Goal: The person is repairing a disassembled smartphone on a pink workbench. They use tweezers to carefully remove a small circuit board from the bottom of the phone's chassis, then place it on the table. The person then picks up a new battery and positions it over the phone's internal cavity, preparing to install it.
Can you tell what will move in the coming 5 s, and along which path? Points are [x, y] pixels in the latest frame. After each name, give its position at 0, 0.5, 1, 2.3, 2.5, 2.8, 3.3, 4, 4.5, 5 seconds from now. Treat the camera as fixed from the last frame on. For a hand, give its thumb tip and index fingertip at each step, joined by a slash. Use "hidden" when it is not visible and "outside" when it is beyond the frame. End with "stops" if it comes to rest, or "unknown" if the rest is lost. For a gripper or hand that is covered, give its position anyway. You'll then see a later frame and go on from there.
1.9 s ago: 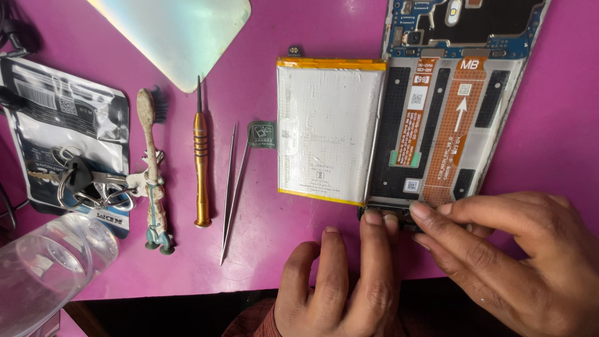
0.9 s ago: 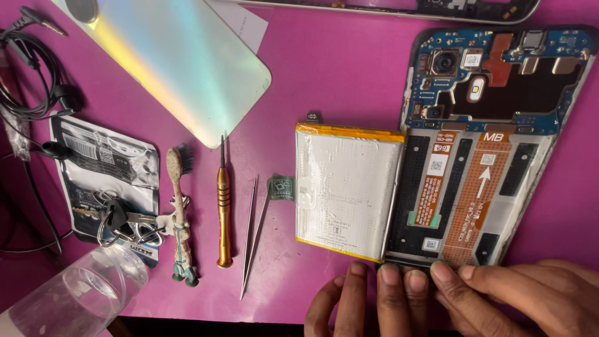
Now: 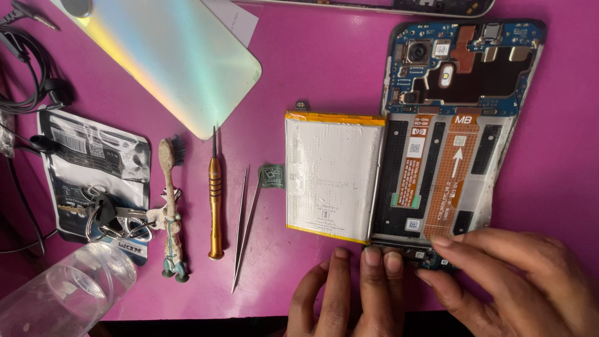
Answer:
left hand: [387, 264]/[392, 246] [389, 256]/[390, 253] [387, 259]/[391, 259] [353, 330]/[371, 290] outside [397, 326]/outside outside [394, 279]/[408, 265] [383, 262]/[384, 267] [399, 250]/[373, 240]
right hand: [434, 273]/[450, 247] [454, 299]/[433, 270] [439, 296]/[429, 268] [434, 274]/[424, 259] [441, 271]/[428, 256] [437, 281]/[433, 261] [439, 280]/[437, 262] [435, 275]/[428, 262] [437, 272]/[425, 261] [427, 276]/[427, 259]

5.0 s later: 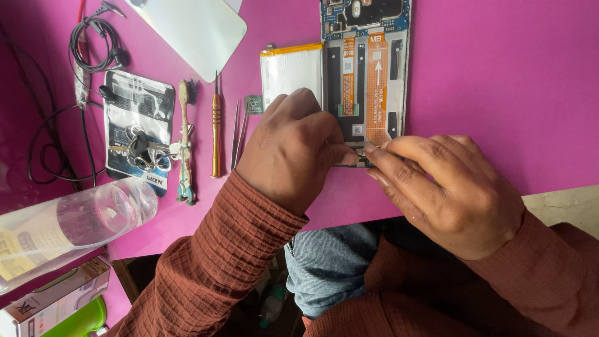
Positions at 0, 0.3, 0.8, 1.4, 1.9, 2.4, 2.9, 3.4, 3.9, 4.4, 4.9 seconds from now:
small black phone speaker module: [357, 157] [361, 157] [362, 155] [356, 157] [362, 158] [369, 159] [364, 153] [370, 163] [363, 162] [339, 168] [296, 174]
left hand: [352, 154]/[329, 145] [348, 140]/[329, 133] [350, 152]/[333, 138] [344, 152]/[326, 138] [350, 160]/[337, 151] [345, 146]/[349, 128] [357, 159]/[336, 150] [356, 161]/[350, 135] [359, 178]/[356, 153] [315, 162]/[313, 156] [314, 194]/[299, 169]
right hand: [381, 179]/[372, 152] [380, 178]/[378, 151] [381, 171]/[380, 148] [383, 178]/[376, 150] [386, 180]/[391, 135] [382, 178]/[378, 153] [384, 183]/[374, 160] [384, 188]/[389, 168] [387, 184]/[387, 152] [379, 183]/[377, 152] [399, 179]/[385, 163]

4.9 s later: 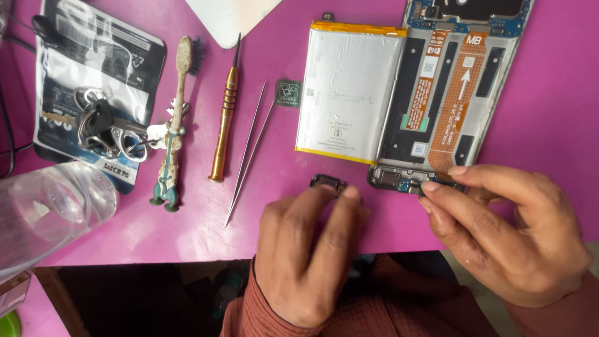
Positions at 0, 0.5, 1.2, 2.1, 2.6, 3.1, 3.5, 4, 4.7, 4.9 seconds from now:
silver metal tweezers: [248, 154] [248, 154] [248, 154] [292, 274] [295, 306] [338, 190] [352, 186] [344, 202] [336, 198] [344, 217]
small black phone speaker module: [329, 183] [370, 190] stops
left hand: [356, 214]/[353, 185] [376, 205]/[401, 175] [267, 184]/[247, 168] [290, 311]/[302, 294] [314, 310]/[318, 286] [358, 201]/[333, 186] [372, 196]/[348, 178] [381, 206]/[357, 208] [376, 211]/[363, 205] [390, 212]/[371, 215]
right hand: [442, 203]/[436, 185] [427, 205]/[439, 177] [448, 211]/[432, 192] [434, 201]/[442, 174] [447, 192]/[445, 179] [458, 195]/[447, 188] [454, 189]/[448, 187] [456, 193]/[446, 189] [453, 191]/[440, 186] [440, 196]/[440, 186]

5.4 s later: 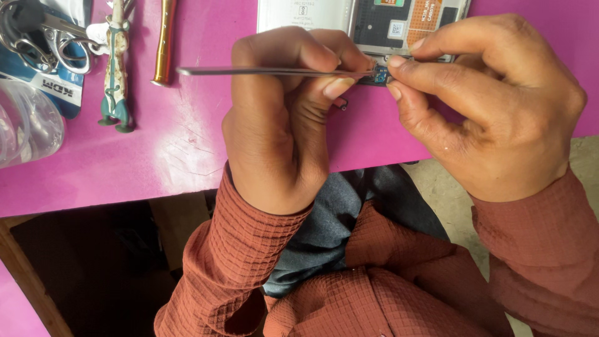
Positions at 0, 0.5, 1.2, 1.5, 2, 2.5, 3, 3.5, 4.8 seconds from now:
silver metal tweezers: [281, 72] [284, 76] [288, 92] [302, 114] [284, 45] [277, 90] [281, 106] [288, 97] [352, 146]
left hand: [337, 68]/[312, 71] [341, 72]/[316, 72] [345, 73]/[323, 78] [356, 80]/[335, 82] [347, 50]/[334, 44] [331, 80]/[318, 81] [337, 82]/[331, 89] [334, 82]/[330, 83] [385, 109]/[371, 86]
right hand: [413, 89]/[408, 72] [408, 86]/[407, 73] [407, 83]/[407, 73] [409, 84]/[404, 73] [399, 82]/[403, 69] [398, 91]/[405, 81] [399, 96]/[402, 77] [397, 93]/[403, 83] [390, 95]/[402, 74]

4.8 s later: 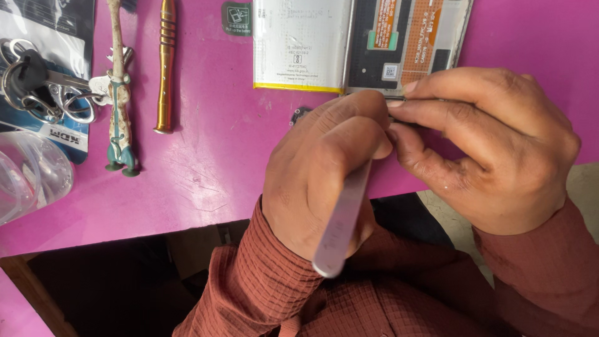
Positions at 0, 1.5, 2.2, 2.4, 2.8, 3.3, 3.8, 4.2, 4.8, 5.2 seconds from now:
silver metal tweezers: [352, 192] [309, 173] [260, 112] [292, 111] [349, 131] [374, 136] [369, 155] [378, 137] [260, 144] [167, 150]
left hand: [386, 149]/[367, 139] [343, 128]/[353, 129] [323, 110]/[307, 103] [343, 108]/[327, 90] [369, 141]/[337, 143] [364, 158]/[362, 159] [365, 176]/[358, 177] [376, 158]/[372, 154] [378, 159]/[372, 152] [228, 150]/[209, 119]
right hand: [393, 124]/[404, 107] [401, 128]/[408, 97] [399, 123]/[411, 88] [405, 126]/[413, 85] [391, 175]/[404, 137] [398, 193]/[399, 166] [395, 194]/[396, 161] [392, 188]/[395, 151] [391, 173]/[394, 140] [404, 160]/[408, 126]

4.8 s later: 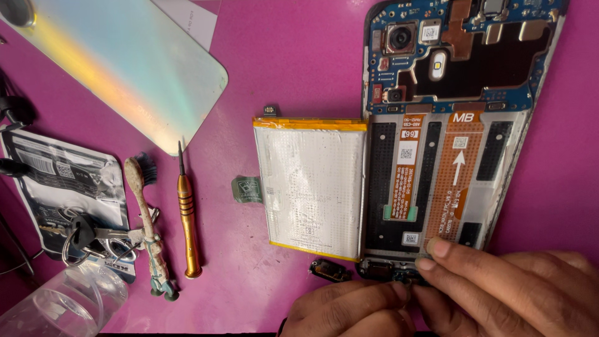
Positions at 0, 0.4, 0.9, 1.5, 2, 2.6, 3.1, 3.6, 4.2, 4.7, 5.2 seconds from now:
silver metal tweezers: [274, 329] outside [261, 235] [243, 263] stops
small black phone speaker module: [330, 271] [330, 271] [330, 271] [361, 290] [402, 318] [418, 294] [417, 280] [412, 322] [415, 301] [415, 301] [415, 292]
left hand: [400, 313]/[393, 312] [247, 333]/[229, 296] [274, 266]/[255, 247] [337, 308]/[335, 284] [395, 336]/[394, 317] [398, 321]/[397, 308] [394, 306]/[402, 277] outside/[381, 329] [377, 334]/[387, 306] [390, 335]/[399, 311] [396, 325]/[399, 302]
right hand: [425, 284]/[428, 260] [435, 296]/[441, 263] [480, 309]/[499, 300] [432, 297]/[444, 286] [433, 318]/[437, 313] [443, 292]/[453, 288] [444, 279]/[447, 272] [447, 281]/[449, 277] [448, 277]/[450, 274] [447, 275]/[448, 270] [435, 292]/[443, 267]

